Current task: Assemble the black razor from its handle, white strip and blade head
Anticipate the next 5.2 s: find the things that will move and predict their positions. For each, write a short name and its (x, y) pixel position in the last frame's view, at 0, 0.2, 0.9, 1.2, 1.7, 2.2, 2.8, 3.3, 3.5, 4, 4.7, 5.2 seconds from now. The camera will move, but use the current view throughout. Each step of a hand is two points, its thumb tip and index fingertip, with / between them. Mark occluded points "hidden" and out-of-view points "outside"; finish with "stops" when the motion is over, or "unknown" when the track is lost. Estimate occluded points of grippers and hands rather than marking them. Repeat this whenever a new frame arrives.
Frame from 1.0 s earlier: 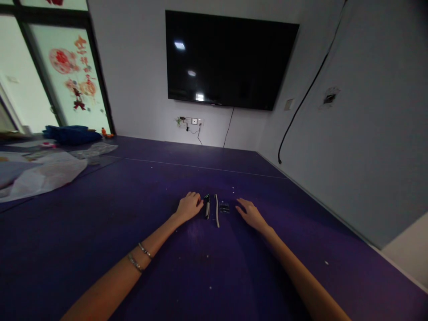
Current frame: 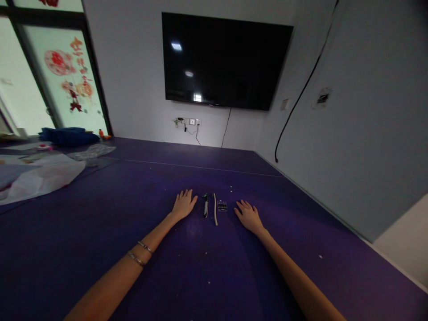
black and silver razor handle: (206, 207) (206, 207) (204, 204) (204, 203) (192, 199) (192, 199) (192, 201) (192, 199) (195, 193) (207, 193) (209, 188) (211, 190)
thin black razor handle: (204, 205) (204, 205) (199, 201) (197, 200) (194, 197) (195, 197) (195, 199) hidden hidden hidden hidden hidden
left hand: (196, 198)/(192, 191) (202, 197)/(200, 194) (209, 202)/(207, 203) (208, 196)/(206, 201) (195, 191)/(196, 196) (195, 192)/(196, 198) (195, 194)/(193, 199) (197, 190)/(195, 196) (199, 185)/(198, 192) (209, 186)/(211, 196) (213, 185)/(215, 187) (216, 191)/(212, 189)

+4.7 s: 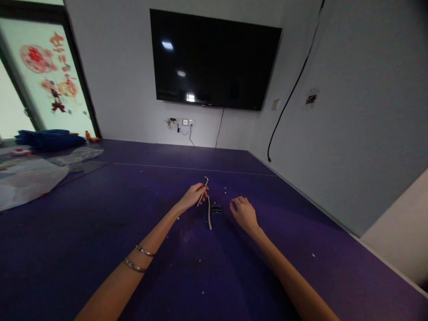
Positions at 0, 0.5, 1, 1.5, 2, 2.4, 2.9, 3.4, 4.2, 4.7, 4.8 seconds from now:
white toothbrush-like strip: (209, 213) (210, 211) (209, 211) (220, 186) (229, 180) (224, 187) (223, 188) (223, 190) (223, 190) (224, 189) (222, 191)
left hand: (206, 188)/(208, 190) (209, 195)/(205, 192) (209, 195)/(203, 193) (207, 195)/(200, 192) (207, 197)/(201, 194) (209, 199)/(203, 197) (211, 201)/(206, 198) stops
right hand: (232, 204)/(231, 203) (206, 213)/(211, 215) (208, 215)/(210, 216) (227, 194)/(226, 200) (241, 189)/(238, 187) (238, 190)/(235, 191) (237, 192)/(235, 192) stops

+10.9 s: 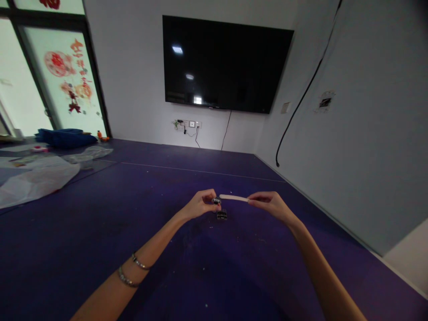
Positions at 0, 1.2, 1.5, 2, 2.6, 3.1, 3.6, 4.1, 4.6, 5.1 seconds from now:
white toothbrush-like strip: (237, 198) (237, 199) (235, 198) (233, 199) (246, 174) (242, 180) (234, 206) (234, 208) (233, 211) (233, 215)
left hand: (221, 210)/(214, 204) (223, 211)/(217, 206) (223, 212)/(216, 207) (223, 212)/(216, 207) (220, 203)/(214, 201) (216, 195)/(220, 198) (215, 197)/(215, 195) (214, 198)/(214, 195) stops
right hand: (250, 202)/(247, 202) (250, 203)/(247, 204) (251, 202)/(247, 202) (250, 201)/(247, 202) (256, 186)/(252, 180) (245, 189)/(241, 182) (237, 211)/(233, 202) (237, 216)/(232, 207) (236, 219)/(232, 207) (235, 221)/(230, 210)

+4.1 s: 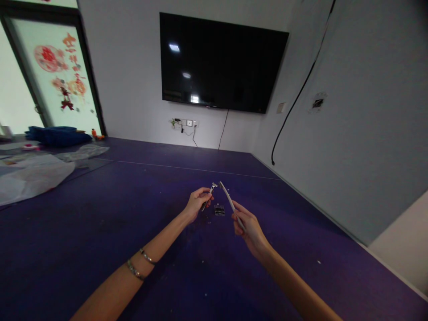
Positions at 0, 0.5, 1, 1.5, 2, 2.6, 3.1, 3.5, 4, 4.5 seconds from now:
white toothbrush-like strip: (231, 203) (231, 207) (230, 210) (228, 210) (229, 211) (232, 207) (230, 207) (229, 209) (225, 212) (223, 215)
right hand: (234, 211)/(229, 203) (234, 214)/(230, 203) (232, 216)/(228, 205) (231, 215)/(227, 205) (231, 217)/(227, 206) (233, 216)/(230, 204) (232, 218)/(229, 205) (230, 219)/(228, 205) (228, 221)/(225, 208) (225, 223)/(222, 211)

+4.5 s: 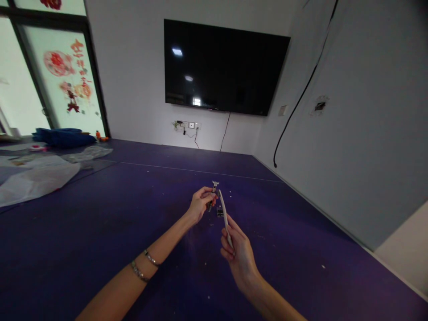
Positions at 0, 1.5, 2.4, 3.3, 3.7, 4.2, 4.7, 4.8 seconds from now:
black and silver razor handle: (213, 195) (210, 199) (214, 207) (214, 203) (212, 200) stops
white toothbrush-like strip: (225, 217) (238, 191) (230, 197) (232, 198) (235, 193) (224, 200) (221, 209) (221, 212)
left hand: (217, 195)/(214, 193) (213, 193)/(215, 197) (219, 197)/(219, 203) (218, 195)/(218, 201) (218, 195)/(218, 197) (219, 198)/(216, 200) stops
right hand: (228, 224)/(225, 213) (243, 201)/(240, 197) (240, 206)/(235, 201) (241, 206)/(237, 201) (237, 202)/(235, 201) (225, 208)/(222, 213) (220, 211)/(220, 220) (220, 212)/(219, 219)

